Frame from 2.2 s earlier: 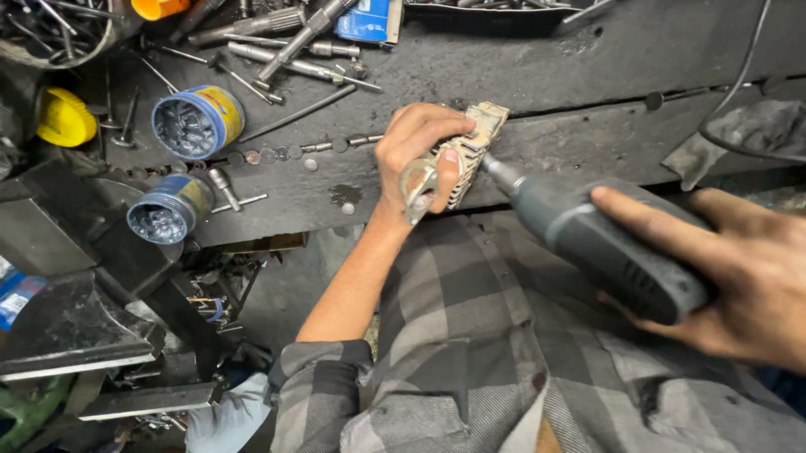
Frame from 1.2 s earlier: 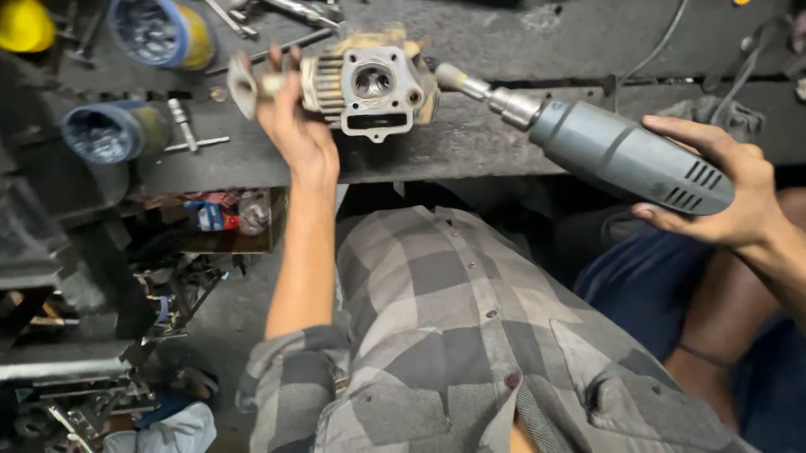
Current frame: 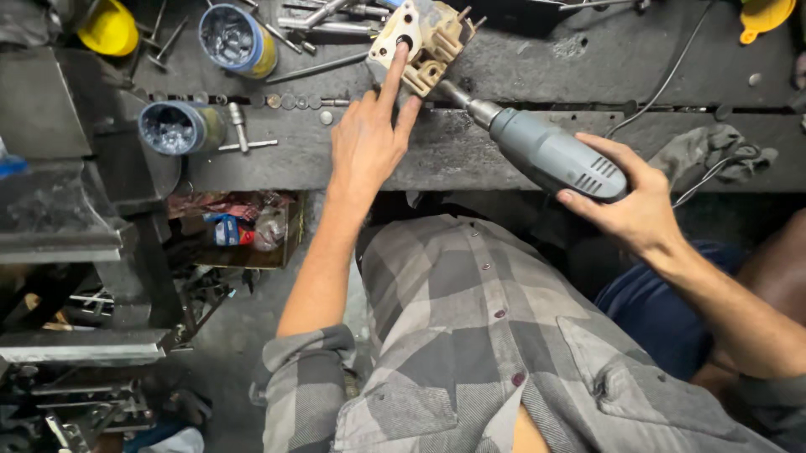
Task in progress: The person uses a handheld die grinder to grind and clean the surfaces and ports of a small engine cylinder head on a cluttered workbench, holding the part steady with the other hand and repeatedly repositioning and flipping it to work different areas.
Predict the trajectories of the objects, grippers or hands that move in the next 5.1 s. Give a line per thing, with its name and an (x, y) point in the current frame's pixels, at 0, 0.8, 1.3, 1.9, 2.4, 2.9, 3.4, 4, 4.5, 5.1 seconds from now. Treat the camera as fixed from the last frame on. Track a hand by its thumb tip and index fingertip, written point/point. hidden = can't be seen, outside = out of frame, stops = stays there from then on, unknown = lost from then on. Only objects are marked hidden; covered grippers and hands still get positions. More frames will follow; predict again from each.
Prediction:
gray electric die grinder: (544, 148) (545, 120) (506, 181) (527, 147) (524, 152) (562, 112) (579, 41) (550, 129) (607, 152) (552, 156)
small engine cylinder head with pipe: (422, 48) (418, 44) (415, 46) (411, 23) (429, 15) (431, 9) (418, 24) (411, 26) (429, 59) (429, 64)
left hand: (417, 104)/(401, 47) (417, 96)/(357, 45) (418, 93)/(357, 41) (416, 68)/(352, 14) (427, 68)/(364, 5) (432, 61)/outside (405, 80)/(359, 8) (397, 79)/(353, 15) (411, 111)/(372, 44) (406, 113)/(368, 39)
right hand: (562, 198)/(580, 137) (558, 179)/(568, 92) (518, 246)/(532, 167) (526, 202)/(565, 140) (535, 210)/(567, 142) (582, 165)/(591, 88) (618, 45)/(597, 28) (563, 173)/(578, 98) (641, 196)/(646, 121) (582, 177)/(562, 182)

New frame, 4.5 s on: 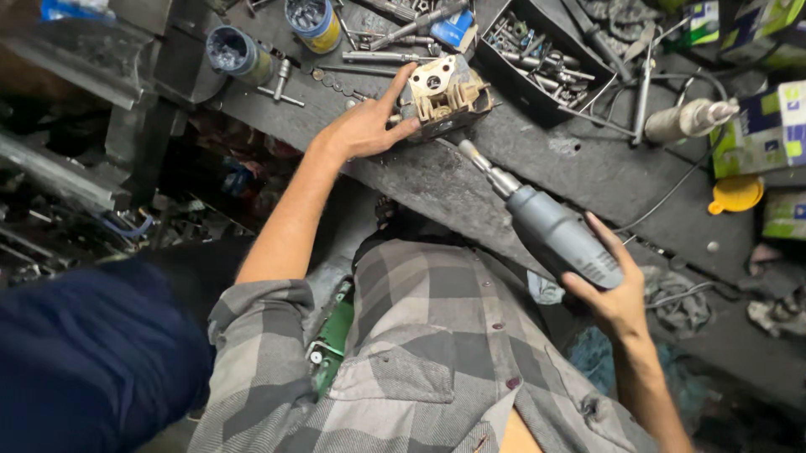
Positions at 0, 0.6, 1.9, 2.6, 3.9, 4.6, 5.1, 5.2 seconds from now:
gray electric die grinder: (550, 229) (513, 221) (531, 237) (526, 222) (488, 235) (508, 239) (511, 229) (512, 228)
small engine cylinder head with pipe: (446, 96) (444, 99) (452, 70) (450, 114) (447, 109) (451, 112) stops
left hand: (415, 127)/(407, 64) (410, 128)/(407, 60) (423, 100)/(413, 33) (424, 145)/(414, 81) (430, 146)/(402, 87) (427, 149)/(409, 81) stops
right hand: (562, 276)/(590, 218) (527, 245)/(514, 249) (533, 284)/(553, 244) (541, 248)/(534, 242) (477, 275)/(517, 236) (502, 279)/(531, 236) (523, 259)/(519, 247) (525, 257)/(510, 256)

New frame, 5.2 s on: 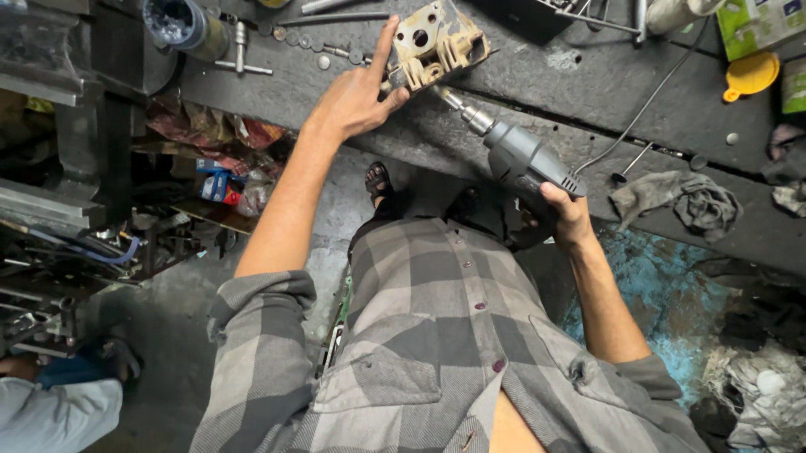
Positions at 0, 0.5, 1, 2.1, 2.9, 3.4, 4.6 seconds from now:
gray electric die grinder: (524, 161) (482, 171) (509, 170) (603, 194) (595, 230) (557, 215) (496, 182)
small engine cylinder head with pipe: (437, 48) (437, 47) (437, 48) (432, 51) (442, 58) (438, 88) (433, 74)
left hand: (414, 90)/(387, 16) (411, 89)/(387, 14) (415, 93)/(385, 18) (389, 110)/(367, 68) (510, 88)/(545, 52) (459, 85)/(447, 40) (442, 62)/(445, 34)
right hand: (545, 187)/(527, 192) (497, 207)/(504, 171) (512, 210)/(529, 168) (599, 232)/(628, 198) (591, 281)/(614, 238) (566, 256)/(586, 208) (524, 255)/(503, 155)

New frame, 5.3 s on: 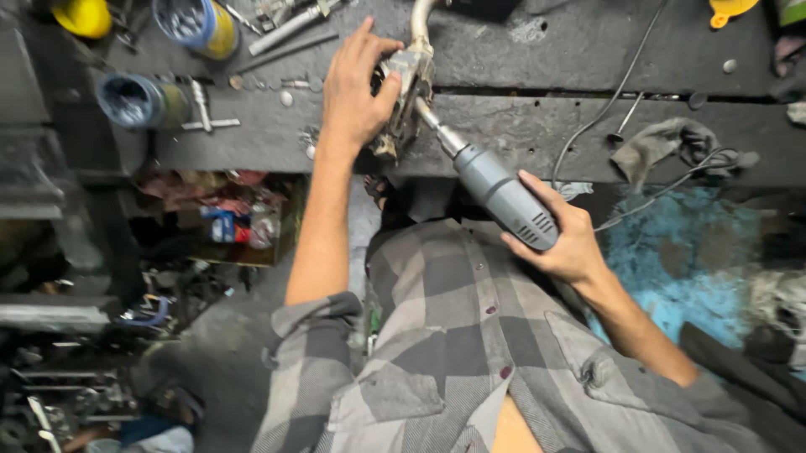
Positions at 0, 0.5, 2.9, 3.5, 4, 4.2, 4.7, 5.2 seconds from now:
gray electric die grinder: (497, 191) (502, 181) (537, 201) (535, 167) (547, 109) (541, 106) (540, 205) (527, 182)
small engine cylinder head with pipe: (401, 101) (401, 95) (412, 105) (405, 114) (411, 100) (410, 100) (415, 110) (408, 104)
left hand: (395, 77)/(395, 47) (397, 75)/(397, 47) (408, 56)/(404, 48) (426, 77)/(430, 57) (406, 70)/(419, 55) (404, 69)/(418, 56) (405, 67)/(417, 56) (392, 74)/(404, 60)
right hand: (510, 240)/(527, 176) (516, 235)/(524, 157) (553, 250)/(564, 187) (554, 213)/(551, 145) (581, 146)/(553, 90) (576, 141)/(552, 87) (562, 248)/(568, 180) (550, 232)/(554, 162)

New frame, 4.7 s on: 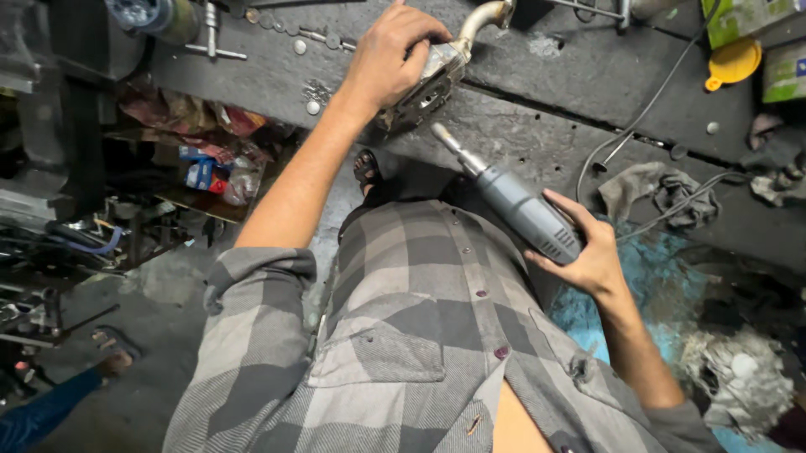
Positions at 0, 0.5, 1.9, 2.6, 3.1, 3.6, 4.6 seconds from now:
gray electric die grinder: (519, 210) (513, 184) (557, 226) (546, 197) (487, 138) (395, 86) (574, 121)
small engine cylinder head with pipe: (424, 88) (418, 80) hidden (418, 99) (418, 105) (421, 107) (408, 80)
right hand: (530, 255)/(549, 192) (522, 237)/(541, 170) (539, 269)/(596, 226) (549, 248)/(577, 186) (509, 191)/(505, 102) (430, 128)/(406, 65) (568, 145)/(586, 86)

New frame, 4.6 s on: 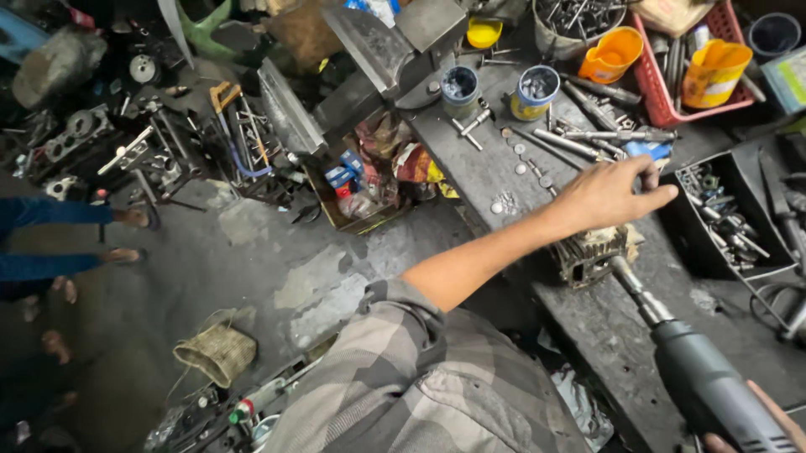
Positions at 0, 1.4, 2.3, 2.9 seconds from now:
gray electric die grinder: (699, 375) hidden (687, 421) (703, 336)
small engine cylinder head with pipe: (592, 245) (593, 244) (595, 244) (595, 212)
left hand: (670, 195)/(643, 188) (648, 169)/(646, 156) (664, 197)/(651, 187) (670, 178)/(651, 179)

